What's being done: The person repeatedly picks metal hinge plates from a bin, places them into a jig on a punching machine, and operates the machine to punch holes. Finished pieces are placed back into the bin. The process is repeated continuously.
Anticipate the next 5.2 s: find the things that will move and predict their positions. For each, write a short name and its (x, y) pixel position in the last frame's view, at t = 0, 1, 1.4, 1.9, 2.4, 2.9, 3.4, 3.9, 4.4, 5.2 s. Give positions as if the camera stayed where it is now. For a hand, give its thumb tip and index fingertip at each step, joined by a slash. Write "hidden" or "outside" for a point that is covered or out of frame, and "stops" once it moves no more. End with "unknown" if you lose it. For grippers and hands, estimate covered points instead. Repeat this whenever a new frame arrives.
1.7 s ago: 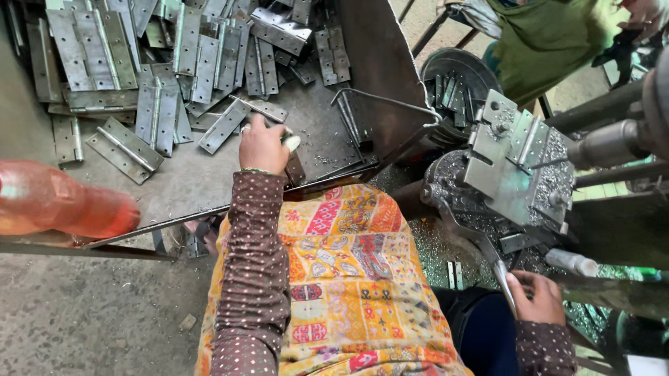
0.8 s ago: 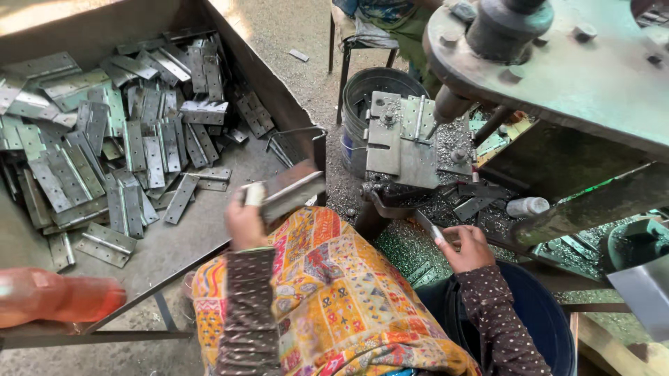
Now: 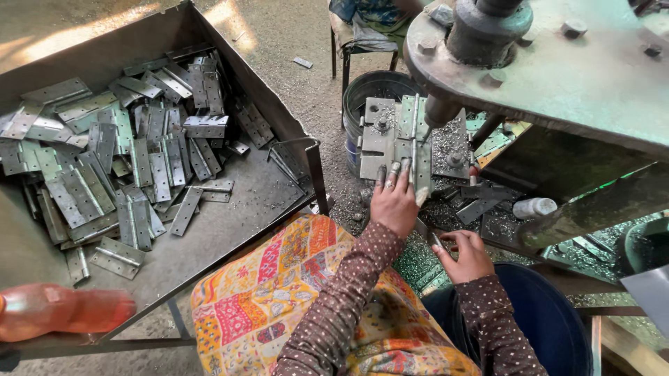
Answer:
steel hinge plate: (414, 169) (405, 147) (406, 153) (406, 132) (409, 127) (408, 156) (419, 183) (404, 158) (413, 168) (406, 150)
metal lever handle: (436, 241) (426, 259) (429, 257) (423, 258) (423, 271) (433, 240) stops
left hand: (411, 191)/(407, 180) (402, 175)/(399, 165) (402, 180)/(399, 172) (402, 167)/(400, 162) (403, 159)/(402, 156) (409, 197)/(406, 189) (422, 179)/(409, 174) (411, 171)/(403, 164) (417, 191)/(405, 175) (406, 175)/(399, 163)
right hand: (435, 247)/(445, 238) (419, 274)/(437, 262) (421, 270)/(441, 259) (415, 278)/(431, 266) (417, 285)/(434, 273) (438, 236)/(455, 225) (442, 245)/(463, 228) (423, 264)/(446, 254) (424, 260)/(446, 255) (422, 258)/(444, 255)

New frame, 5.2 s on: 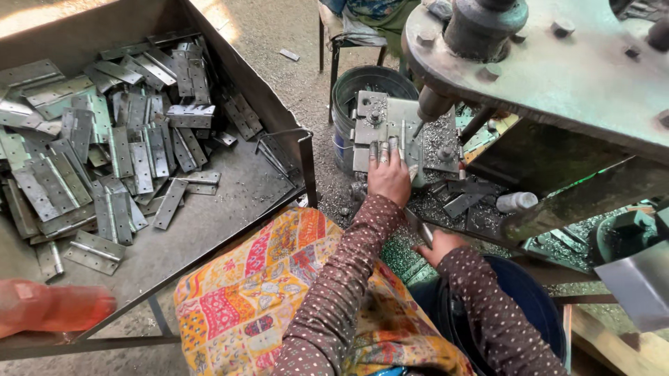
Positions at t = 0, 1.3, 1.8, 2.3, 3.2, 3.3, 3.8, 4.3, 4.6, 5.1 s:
steel hinge plate: (403, 144) (404, 120) (403, 128) (398, 113) (409, 117) stops
steel hinge plate: (170, 204) (170, 204) (170, 204) (170, 204) (162, 204) (165, 202) (170, 210) (259, 176) (382, 167) (415, 165)
metal lever handle: (425, 233) (426, 236) (416, 258) (412, 253) (446, 234) (447, 235) (450, 233) (429, 229) stops
left hand: (404, 169)/(397, 156) (399, 164)/(398, 156) (401, 160)/(403, 153) (397, 155)/(394, 150) (174, 212)/(154, 205) (174, 212)/(157, 206) (175, 216)/(160, 211) (253, 185)/(246, 170) (376, 173)/(368, 161) (411, 187)/(403, 170)
right hand: (416, 252)/(437, 249) (412, 259)/(435, 252) (407, 265)/(426, 258) (406, 266)/(423, 258) (424, 246)/(445, 235) (423, 239)/(446, 230) (435, 248)/(454, 242) (421, 244)/(441, 233) (417, 248)/(438, 238) (416, 248)/(436, 235)

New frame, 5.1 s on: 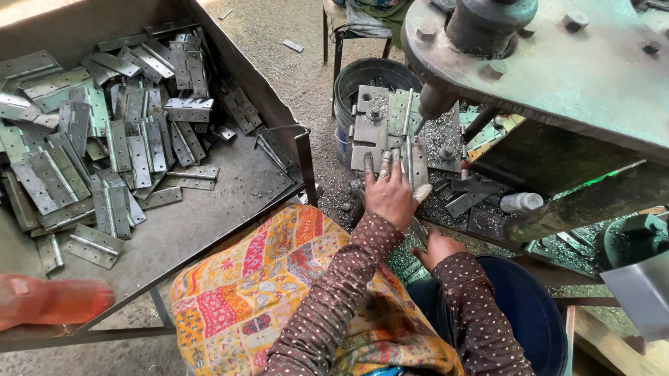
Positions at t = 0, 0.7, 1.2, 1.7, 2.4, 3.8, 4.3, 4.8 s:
steel hinge plate: (407, 113) (409, 102) (404, 98) hidden hidden hidden hidden hidden
steel hinge plate: (409, 167) (404, 151) (400, 146) (400, 136) (399, 141) (405, 118) (424, 185) (381, 149)
metal lever handle: (421, 234) (418, 251) (423, 233) (417, 248) (420, 250) (424, 244) (440, 255) (436, 250)
left hand: (406, 189)/(399, 172) (398, 173)/(393, 160) (403, 169)/(393, 163) (401, 164)/(396, 162) (400, 167)/(398, 162) (400, 140)/(399, 147) (417, 195)/(415, 184) (405, 164)/(401, 151)
right hand: (411, 251)/(432, 238) (410, 258)/(428, 255) (411, 253)/(434, 239) (411, 261)/(430, 248) (411, 263)/(432, 251) (414, 256)/(433, 249) (449, 230)/(463, 218) (444, 232)/(457, 221)

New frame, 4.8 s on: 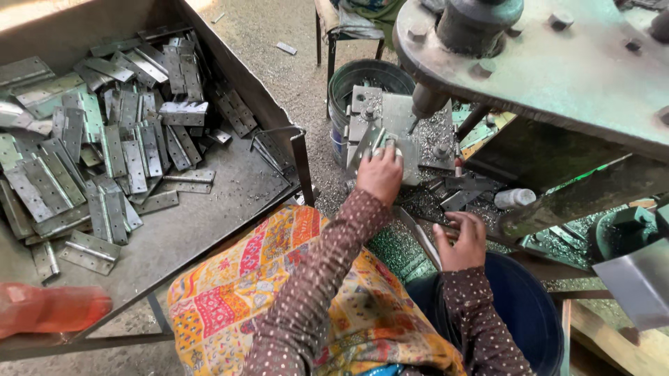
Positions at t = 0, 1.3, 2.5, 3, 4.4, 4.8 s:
steel hinge plate: (371, 148) (397, 141) (402, 133) (398, 112) (396, 105) (396, 105)
metal lever handle: (429, 247) (419, 233) (416, 253) (416, 253) (404, 233) (436, 190)
left hand: (396, 163)/(391, 150) (393, 169)/(389, 159) (393, 170)/(394, 156) (400, 159)/(397, 157) (385, 315)/(387, 313) (237, 199)/(235, 196)
right hand: (436, 228)/(448, 218) (409, 254)/(430, 239) (405, 263)/(425, 244) (409, 265)/(424, 250) (388, 289)/(372, 275) (449, 190)/(451, 181)

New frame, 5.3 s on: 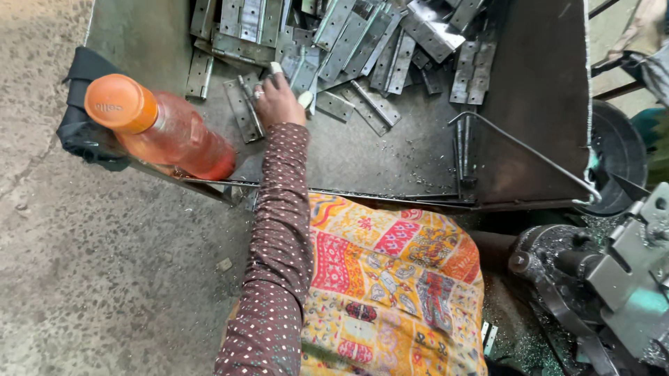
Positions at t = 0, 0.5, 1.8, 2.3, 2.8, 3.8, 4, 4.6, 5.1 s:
steel hinge plate: (298, 71) (298, 86) (660, 305) (651, 322) outside outside outside outside outside
metal lever handle: (600, 362) (599, 368) outside outside (519, 364) (540, 375) (507, 369) outside outside
left hand: (292, 93)/(274, 73) (283, 107)/(261, 86) (625, 314)/(627, 295) (614, 324)/(626, 305) (612, 307)/(615, 291) (630, 294)/(626, 282) (636, 281)/(628, 269) (615, 368)/(630, 351) outside

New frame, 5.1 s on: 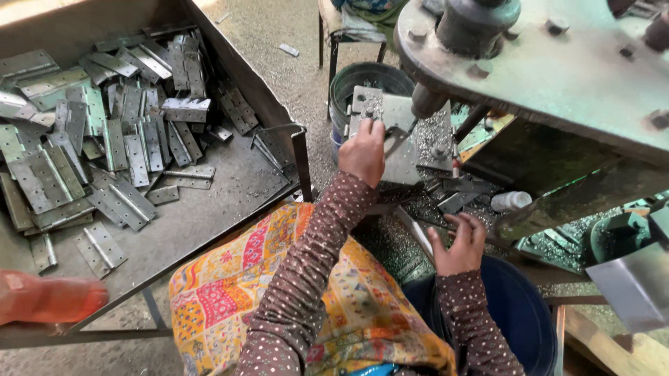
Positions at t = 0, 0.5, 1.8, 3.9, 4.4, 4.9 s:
steel hinge plate: (389, 138) (375, 154) (393, 141) (391, 124) stops
steel hinge plate: (128, 204) (128, 204) (128, 204) (128, 204) (128, 207) (167, 195)
metal lever handle: (423, 240) (421, 238) (418, 241) hidden hidden (446, 232)
left hand: (384, 135)/(380, 128) (371, 155)/(363, 144) (397, 162)/(390, 156) (205, 179)/(193, 175) (158, 221)/(125, 222) (173, 207)/(161, 205)
right hand: (430, 231)/(449, 220) (427, 235)/(443, 222) (409, 259)/(429, 249) unknown

